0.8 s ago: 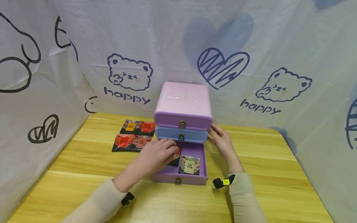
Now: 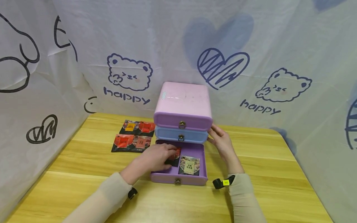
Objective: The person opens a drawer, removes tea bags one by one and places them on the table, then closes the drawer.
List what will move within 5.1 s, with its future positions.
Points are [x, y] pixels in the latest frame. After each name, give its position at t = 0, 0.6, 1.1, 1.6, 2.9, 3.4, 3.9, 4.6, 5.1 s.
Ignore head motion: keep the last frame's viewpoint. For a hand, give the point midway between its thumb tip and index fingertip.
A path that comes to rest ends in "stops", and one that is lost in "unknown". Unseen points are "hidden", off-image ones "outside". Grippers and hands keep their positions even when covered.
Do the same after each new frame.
red and black tea bag: [174, 155] [174, 155] [175, 154] [174, 152] [169, 149] [156, 147] [143, 144] [127, 150] [122, 157]
left hand: [173, 157] [172, 156] [172, 154] [173, 151] [162, 147] [152, 146] [137, 145] [123, 151] [122, 154]

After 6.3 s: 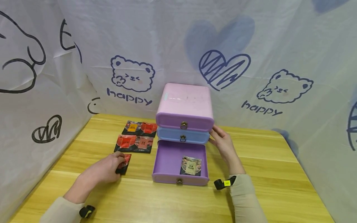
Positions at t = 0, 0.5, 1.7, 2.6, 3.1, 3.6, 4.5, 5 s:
left hand: [125, 166] [125, 164] [145, 149] [173, 151] [182, 158] [186, 163] [188, 166] [188, 163]

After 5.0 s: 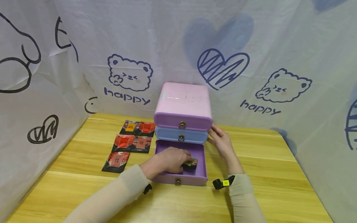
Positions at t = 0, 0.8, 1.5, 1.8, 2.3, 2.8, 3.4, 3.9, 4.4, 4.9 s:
cream and black tea bag: [190, 164] [187, 161] [184, 155] [179, 152] [170, 148] [157, 148] [143, 152] [141, 159] stops
left hand: [186, 162] [184, 157] [180, 153] [176, 151] [165, 148] [151, 148] [140, 153] [140, 158] [140, 162] [139, 164]

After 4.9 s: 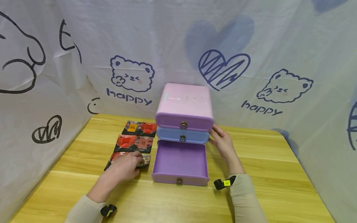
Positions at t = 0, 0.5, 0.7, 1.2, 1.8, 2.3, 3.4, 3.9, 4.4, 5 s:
left hand: [141, 164] [143, 167] [143, 167] [143, 166] [150, 156] [164, 163] [182, 187] stops

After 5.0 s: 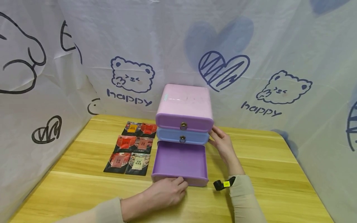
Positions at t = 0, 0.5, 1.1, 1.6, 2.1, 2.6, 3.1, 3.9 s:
purple plastic drawer: [180, 166] [180, 165] [179, 161] [179, 157] [180, 154] [180, 153] [181, 151] [181, 148]
left hand: [180, 186] [179, 185] [179, 178] [178, 170] [178, 164] [179, 159] [180, 155] [181, 151]

